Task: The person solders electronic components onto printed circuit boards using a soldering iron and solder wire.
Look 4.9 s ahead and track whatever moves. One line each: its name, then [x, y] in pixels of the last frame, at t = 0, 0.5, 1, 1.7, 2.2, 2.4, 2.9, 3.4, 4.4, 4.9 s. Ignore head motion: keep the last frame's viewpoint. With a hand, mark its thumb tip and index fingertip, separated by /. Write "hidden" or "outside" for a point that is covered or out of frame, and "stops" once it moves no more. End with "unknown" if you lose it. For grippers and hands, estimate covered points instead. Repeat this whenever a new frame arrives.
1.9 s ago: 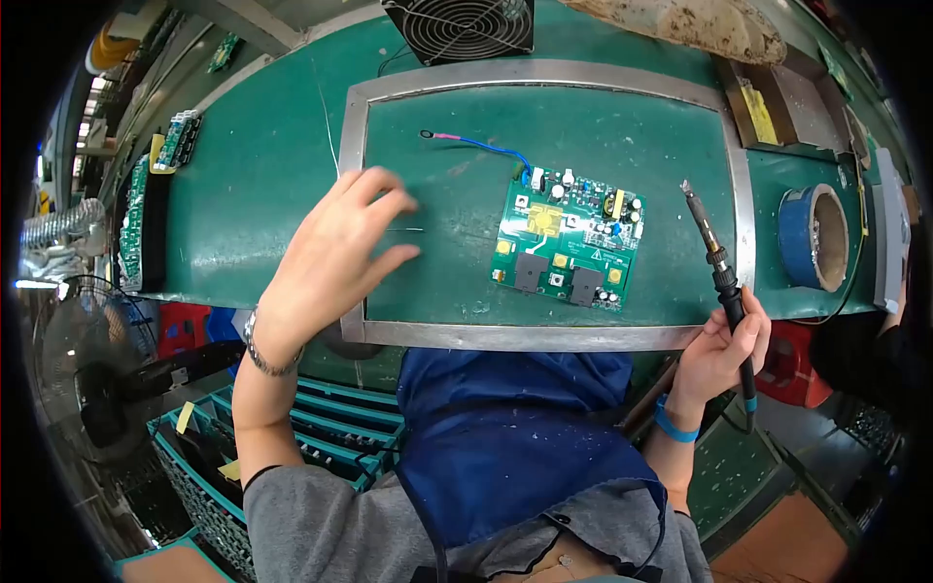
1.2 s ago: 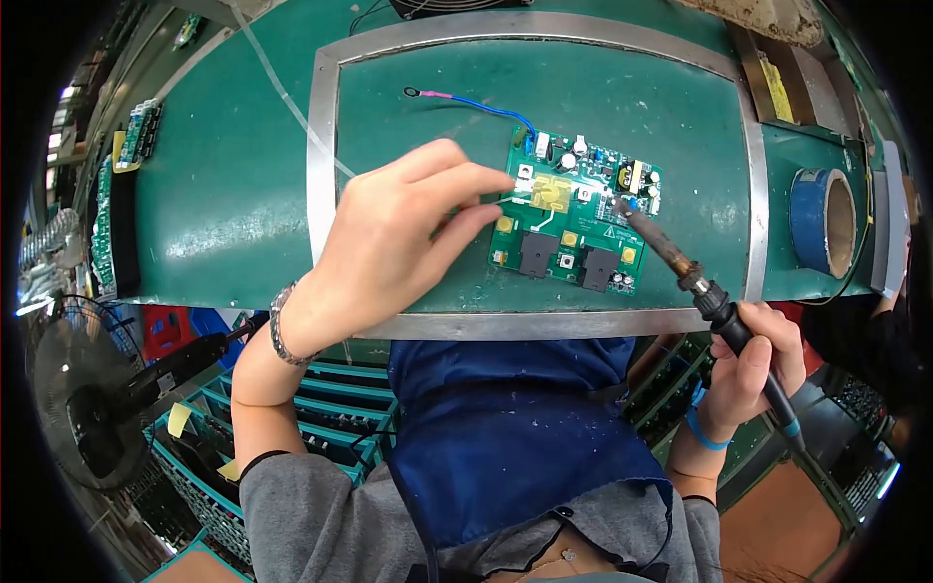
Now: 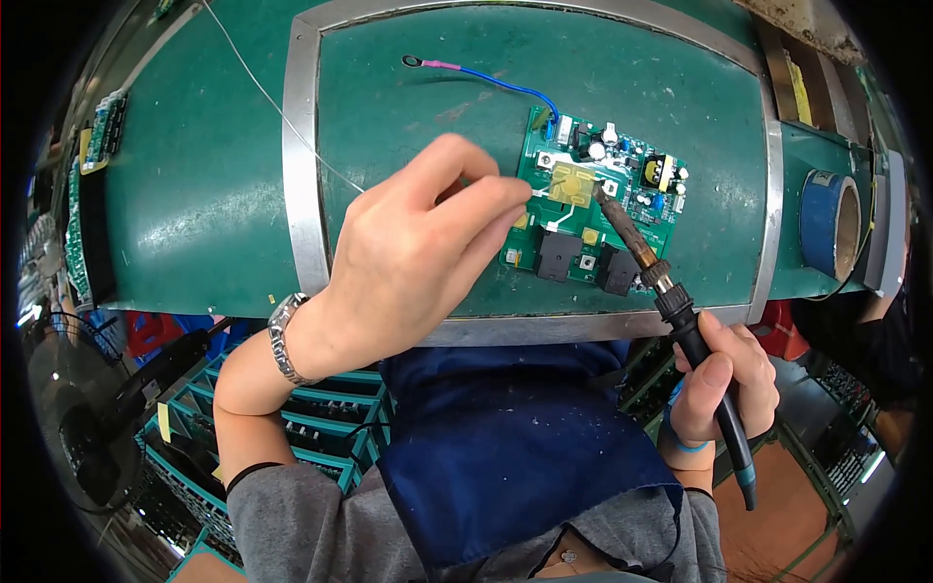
green circuit board with blue lead: [595, 201] [590, 205] [579, 163] [595, 170] [595, 170] [594, 171] [571, 183] [579, 179] stops
black soldering iron: [675, 306] [698, 325] [747, 335] [685, 299] [655, 300] [679, 318] [716, 328] [705, 290] [705, 296] [697, 292]
silver solder wire: [332, 169] [433, 46] [337, 170] [364, 166] [368, 153] [368, 101] [359, 157] [405, 126] [397, 140] [447, 134]
left hand: [497, 209]/[516, 193] [581, 151]/[607, 115] [530, 200]/[529, 159] [517, 224]/[554, 195] [518, 208]/[558, 179] [525, 163]/[574, 129] [510, 259]/[526, 205] [566, 200]/[591, 182] [549, 209]/[578, 190] [579, 219]/[609, 201]
right hand: [703, 350]/[709, 315] [730, 385]/[729, 336] [777, 400]/[772, 350] [720, 329]/[718, 302] [674, 339]/[685, 309] [705, 363]/[714, 326] [754, 392]/[746, 343] [744, 327]/[740, 298] [731, 321]/[728, 298] [727, 319]/[726, 298]

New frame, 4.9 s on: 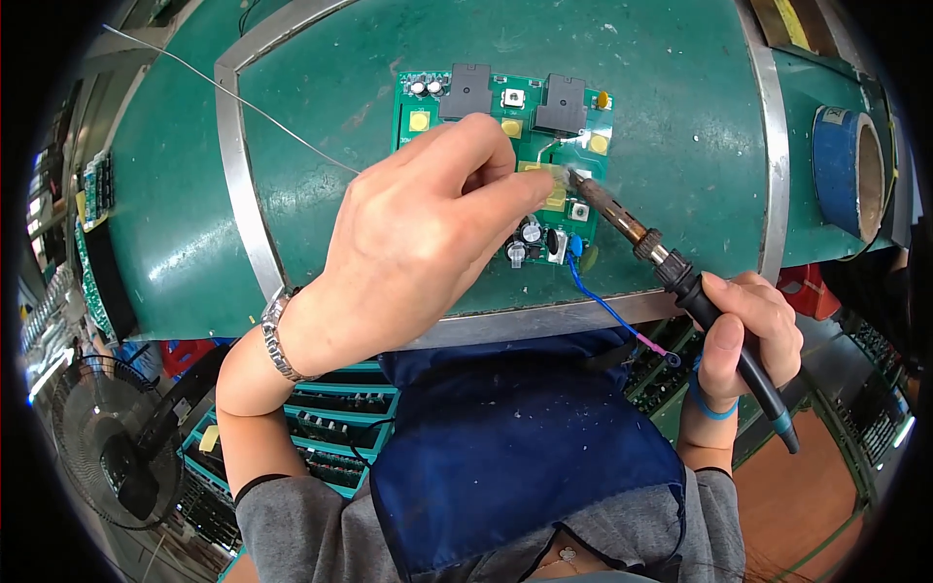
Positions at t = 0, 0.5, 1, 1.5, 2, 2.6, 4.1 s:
green circuit board with blue lead: [516, 157] [499, 163] [520, 195] [498, 215] [498, 215] [499, 201] [504, 206]
black soldering iron: [676, 273] [717, 302] [812, 323] [743, 341] [729, 283] [759, 283] [721, 261]
silver solder wire: [324, 154] [273, 215] [145, 104] [242, 137] [290, 101] [335, 36] [334, 63]
left hand: [516, 202]/[543, 176] [465, 266]/[480, 207] [423, 203]/[462, 167] [466, 151]/[476, 135] [505, 144]/[523, 131] [542, 86]/[560, 72] [519, 107]/[522, 94]
right hand: [716, 308]/[716, 279] [755, 351]/[749, 311] [832, 391]/[824, 344] [786, 401]/[780, 356] [777, 334]/[768, 289] [817, 340]/[794, 288] [791, 308]/[754, 268]

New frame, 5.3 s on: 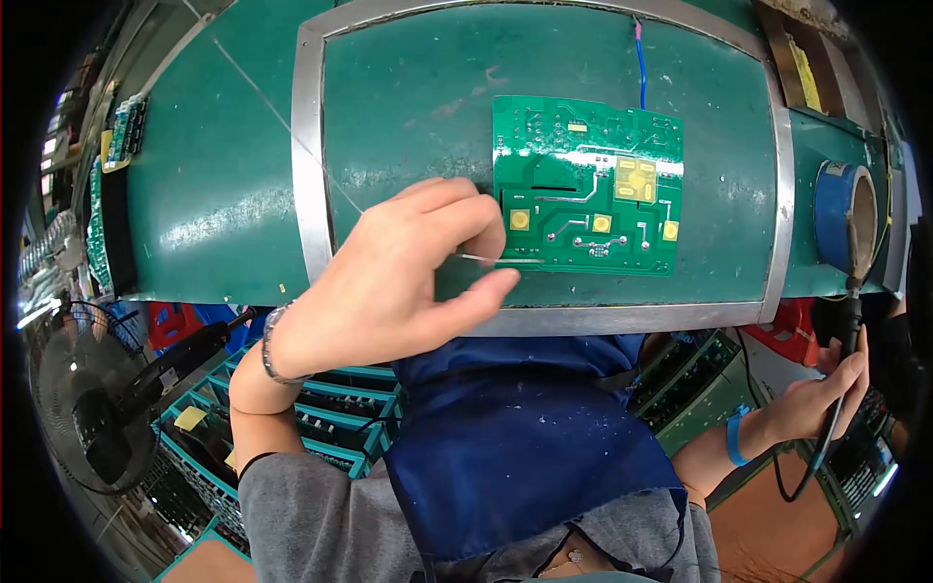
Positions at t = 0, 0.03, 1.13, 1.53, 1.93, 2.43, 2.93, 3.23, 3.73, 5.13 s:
black soldering iron: [850, 313] [848, 317] [694, 290] [688, 286] [687, 293] [679, 301] [661, 311] [648, 308] [625, 308] [639, 336]
silver solder wire: [340, 188] [343, 188] [372, 154] [382, 149] [388, 153] [394, 154] [379, 161] [359, 170] [293, 169] [360, 201]
left hand: [503, 276]/[484, 260] [494, 283]/[480, 269] [531, 191]/[542, 180] [546, 191]/[554, 178] [548, 193]/[566, 175] [543, 210]/[569, 190] [523, 219]/[549, 195] [504, 222]/[528, 200] [449, 241]/[470, 217] [509, 256]/[529, 234]
right hand: [863, 357]/[863, 335] [859, 364]/[859, 337] [745, 339]/[731, 296] [723, 327]/[724, 298] [717, 337]/[724, 306] [709, 346]/[719, 314] [691, 352]/[702, 320] [680, 349]/[688, 317] [659, 347]/[666, 317] [667, 378]/[675, 348]

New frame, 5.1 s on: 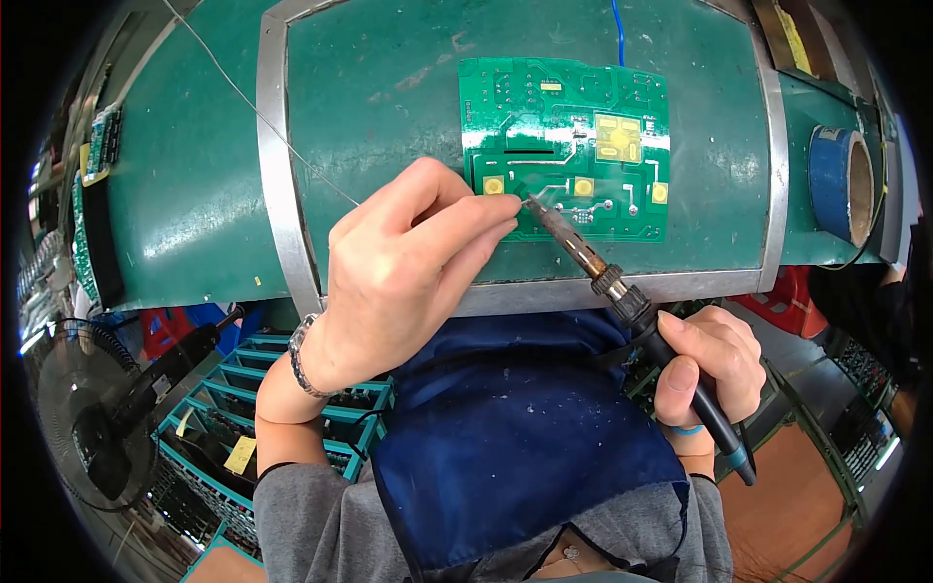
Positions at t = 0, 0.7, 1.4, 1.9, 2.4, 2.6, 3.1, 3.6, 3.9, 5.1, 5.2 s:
black soldering iron: [631, 306] [659, 326] [657, 321] [654, 320] [667, 319] [665, 318] [680, 320] [685, 316] [691, 313] [703, 299] [704, 299]
silver solder wire: [325, 179] [321, 224] [338, 185] [341, 197] [357, 178] [360, 172] [374, 160] [379, 159] [388, 151] [403, 120] [407, 121]
left hand: [486, 227]/[506, 201] [492, 287]/[511, 262] [509, 229]/[524, 203] [510, 243]/[530, 222] [529, 243]/[554, 217] [527, 242]/[556, 219] [536, 244]/[571, 221] [541, 240]/[581, 220] [547, 232]/[588, 213] [567, 215]/[608, 193] [567, 216]/[608, 192]
right hand: [665, 350]/[671, 318] [688, 376]/[698, 341] [685, 367]/[693, 333] [683, 369]/[694, 335] [698, 361]/[706, 331] [700, 362]/[705, 329] [712, 359]/[718, 328] [717, 361]/[722, 330] [724, 358]/[726, 327] [735, 343]/[739, 309] [736, 342]/[739, 310]

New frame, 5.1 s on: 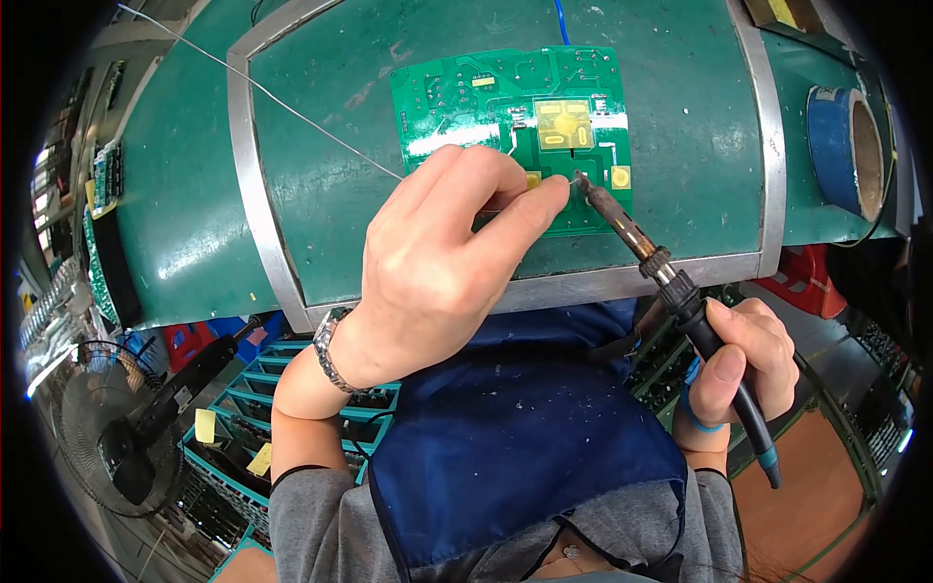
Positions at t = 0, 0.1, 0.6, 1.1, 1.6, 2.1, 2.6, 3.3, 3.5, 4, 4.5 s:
black soldering iron: [678, 293] [680, 293] [686, 310] [698, 309] [733, 306] [706, 265] [723, 311] [709, 345] [700, 338] [728, 341] [872, 268]
silver solder wire: [343, 143] [346, 143] [359, 137] [342, 220] [317, 169] [330, 143] [339, 173] [342, 213] [346, 213] [343, 201] [338, 172]
left hand: [523, 212]/[558, 184] [523, 212]/[559, 184] [532, 236]/[570, 207] [532, 356]/[561, 341] [524, 205]/[560, 177] [550, 180]/[575, 153] [547, 252]/[583, 216] [538, 264]/[567, 245] [542, 263]/[571, 245] [545, 255]/[570, 232] [523, 245]/[544, 200]
right hand: [716, 343]/[722, 302] [717, 341]/[723, 304] [724, 358]/[725, 323] [741, 357]/[737, 315] [769, 369]/[761, 319] [746, 314]/[748, 276] [762, 373]/[759, 325] [748, 392]/[743, 354] [738, 383]/[735, 348] [774, 401]/[763, 358] [880, 297]/[881, 279]

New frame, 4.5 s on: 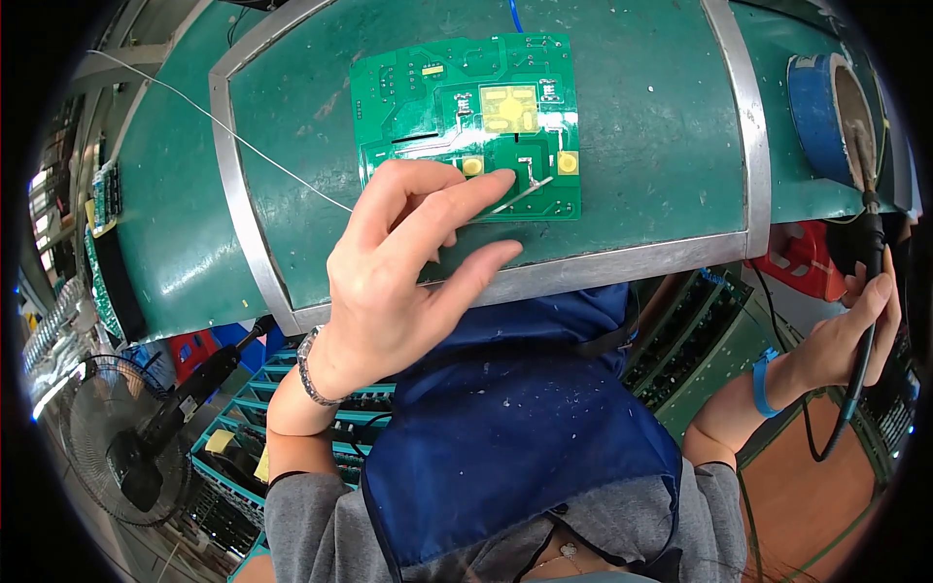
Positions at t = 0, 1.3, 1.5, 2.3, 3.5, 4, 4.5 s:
black soldering iron: [870, 240] [724, 319] [842, 254] [770, 188] hidden hidden hidden
silver solder wire: [305, 182] [299, 201] [232, 218] [219, 236] [219, 236] [219, 236] hidden
left hand: [489, 240]/[502, 192] [470, 238]/[482, 214] [376, 235]/[374, 215] [378, 64]/[389, 62] unknown
right hand: [882, 271]/[881, 252] [787, 373]/[769, 319] [874, 328]/[868, 280] [808, 243]/[798, 198] unknown

